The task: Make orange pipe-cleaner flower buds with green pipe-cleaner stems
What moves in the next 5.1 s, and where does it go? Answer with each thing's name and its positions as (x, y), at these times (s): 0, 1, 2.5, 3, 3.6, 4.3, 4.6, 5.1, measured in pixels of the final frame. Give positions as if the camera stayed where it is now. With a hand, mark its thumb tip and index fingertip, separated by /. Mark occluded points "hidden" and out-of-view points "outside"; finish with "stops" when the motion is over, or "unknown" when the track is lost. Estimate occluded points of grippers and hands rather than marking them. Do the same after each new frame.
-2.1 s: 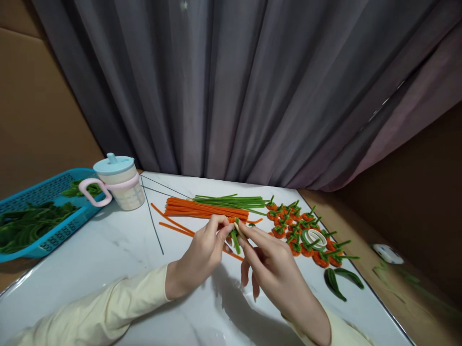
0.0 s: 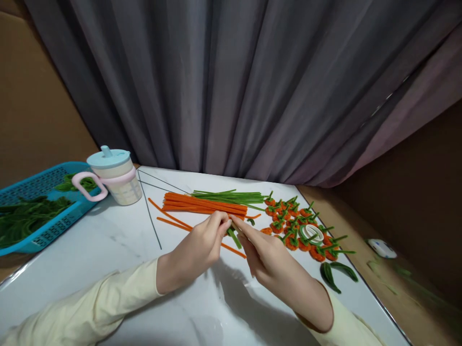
orange pipe-cleaner bud with green stem: (230, 231) (238, 255) (243, 259) (244, 258) (242, 264) (247, 293) (249, 295) (251, 297)
thin wooden stick: hidden (253, 263) hidden (254, 260) (259, 263) (282, 269) stops
left hand: (226, 224)/(230, 231) (233, 247)/(235, 255) (246, 252)/(243, 252) (244, 257)/(240, 253) (240, 260)/(237, 257) (248, 288)/(246, 287) stops
right hand: (243, 242)/(228, 216) (251, 266)/(237, 244) (269, 292)/(239, 247) (258, 274)/(241, 240) (270, 274)/(258, 265) (258, 288)/(249, 291) (260, 293)/(251, 293) (270, 299)/(256, 298)

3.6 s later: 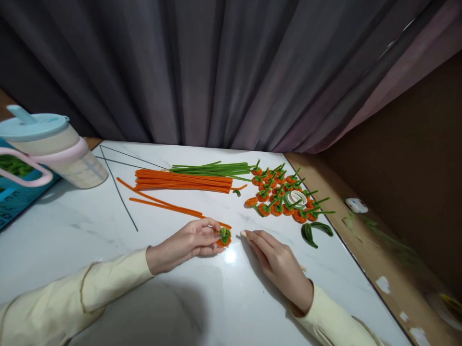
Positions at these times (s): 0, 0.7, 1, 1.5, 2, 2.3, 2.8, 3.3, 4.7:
orange pipe-cleaner bud with green stem: (224, 237) (230, 265) (231, 267) (233, 269) (234, 267) (235, 269) (234, 266) (234, 261) (229, 251)
thin wooden stick: (243, 234) (266, 240) stops
left hand: (222, 235)/(220, 231) (231, 261)/(230, 258) (231, 261)/(232, 261) (234, 260)/(231, 260) (234, 261)/(232, 258) (236, 261)/(231, 259) (235, 258)/(229, 256) (234, 260)/(229, 258) (235, 244)/(226, 245)
right hand: (254, 242)/(242, 235) (241, 260)/(232, 263) (243, 264)/(234, 266) (253, 268)/(238, 271) (251, 264)/(240, 264) (253, 267)/(240, 270) (258, 277)/(239, 261) (260, 264)/(240, 266) (234, 245)/(236, 253)

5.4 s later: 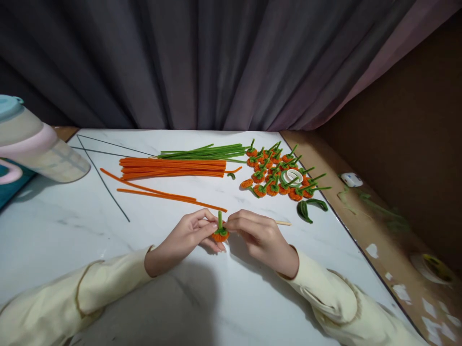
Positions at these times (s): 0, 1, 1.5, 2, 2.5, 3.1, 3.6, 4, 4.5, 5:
orange pipe-cleaner bud with green stem: (220, 233) (227, 244) (227, 242) (222, 241) (220, 240) (225, 243) (228, 238) (229, 232) (223, 235) (228, 239)
left hand: (224, 223)/(217, 228) (232, 229)/(228, 230) (230, 235)/(232, 237) (223, 230)/(214, 245) (222, 230)/(215, 243) (226, 233)/(222, 248) (224, 233)/(232, 237) (228, 219)/(233, 216) (226, 231)/(231, 225) (225, 238)/(233, 238)
right hand: (236, 226)/(223, 233) (236, 239)/(235, 246) (240, 240)/(237, 247) (245, 242)/(232, 244) (240, 239)/(230, 243) (234, 237)/(233, 243) (241, 236)/(238, 243) (243, 227)/(242, 240) (247, 228)/(233, 233) (244, 235)/(235, 244)

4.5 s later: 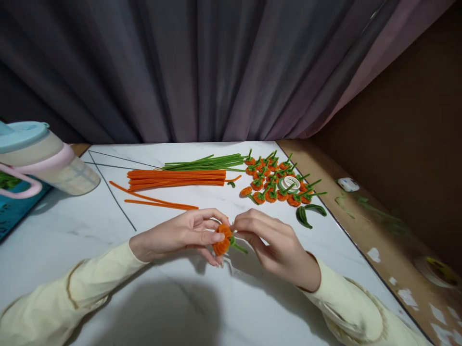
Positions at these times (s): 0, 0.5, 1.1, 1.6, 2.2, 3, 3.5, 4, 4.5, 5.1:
orange pipe-cleaner bud with green stem: (224, 239) (228, 242) (227, 251) (227, 254) (219, 235) (208, 247) (209, 250) (203, 247) (212, 211) (212, 198)
left hand: (226, 235)/(231, 230) (226, 241)/(232, 241) (208, 251)/(235, 264) (221, 256)/(235, 256) (213, 245)/(226, 239) (210, 253)/(218, 248) (210, 254)/(216, 252) (202, 251)/(208, 245) (206, 211)/(208, 206) (206, 195)/(205, 210)
right hand: (245, 232)/(232, 236) (242, 239)/(234, 247) (251, 264)/(236, 274) (254, 262)/(233, 269) (250, 242)/(247, 243) (222, 252)/(211, 247) (222, 260)/(214, 253) (217, 251)/(212, 252) (227, 215)/(219, 221) (231, 204)/(216, 207)

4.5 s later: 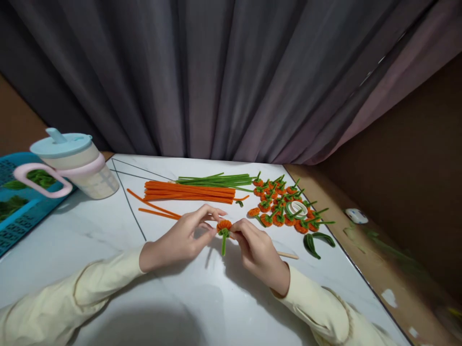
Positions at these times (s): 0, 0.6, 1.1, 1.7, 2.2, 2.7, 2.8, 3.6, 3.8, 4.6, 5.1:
orange pipe-cleaner bud with green stem: (224, 230) (228, 217) (229, 217) (228, 221) (227, 223) (225, 221) (225, 220) (227, 220) (231, 219) (228, 221) (225, 219)
left hand: (219, 229)/(222, 224) (224, 214)/(221, 228) (222, 220)/(227, 230) (224, 215)/(224, 225) (223, 222)/(226, 230) (218, 223)/(226, 226) (217, 222)/(227, 224) (220, 222)/(228, 224) (225, 226)/(231, 223) (219, 223)/(227, 227) (217, 221)/(226, 223)
right hand: (237, 235)/(230, 240) (245, 225)/(231, 227) (238, 215)/(237, 225) (233, 215)/(234, 225) (232, 219)/(233, 235) (234, 221)/(225, 229) (237, 224)/(225, 228) (238, 223)/(229, 230) (245, 230)/(230, 229) (245, 239)/(230, 230) (236, 230)/(224, 224)

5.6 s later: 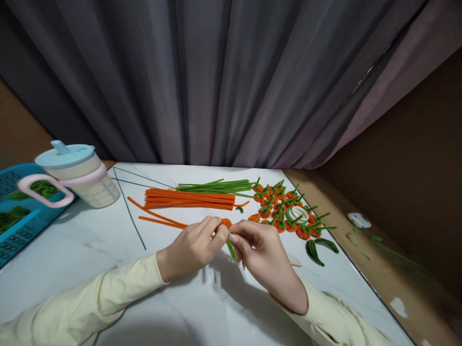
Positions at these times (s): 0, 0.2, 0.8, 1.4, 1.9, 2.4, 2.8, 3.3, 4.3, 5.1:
orange pipe-cleaner bud with green stem: (227, 230) (228, 232) (224, 227) (224, 239) (232, 236) (230, 242) (225, 245) (227, 237) (232, 232) (218, 267)
left hand: (220, 233)/(227, 234) (221, 235)/(227, 236) (223, 216)/(219, 228) (230, 220)/(220, 236) (229, 237)/(238, 231) (224, 238)/(235, 237) (218, 236)/(226, 244) (233, 222)/(233, 236) (227, 239)/(234, 227) (220, 273)/(226, 258)
right hand: (232, 233)/(227, 246) (234, 236)/(229, 246) (244, 226)/(233, 230) (240, 247)/(232, 244) (247, 238)/(238, 238) (246, 240)/(237, 245) (241, 243)/(233, 252) (250, 251)/(238, 244) (242, 234)/(236, 230) (231, 271)/(221, 270)

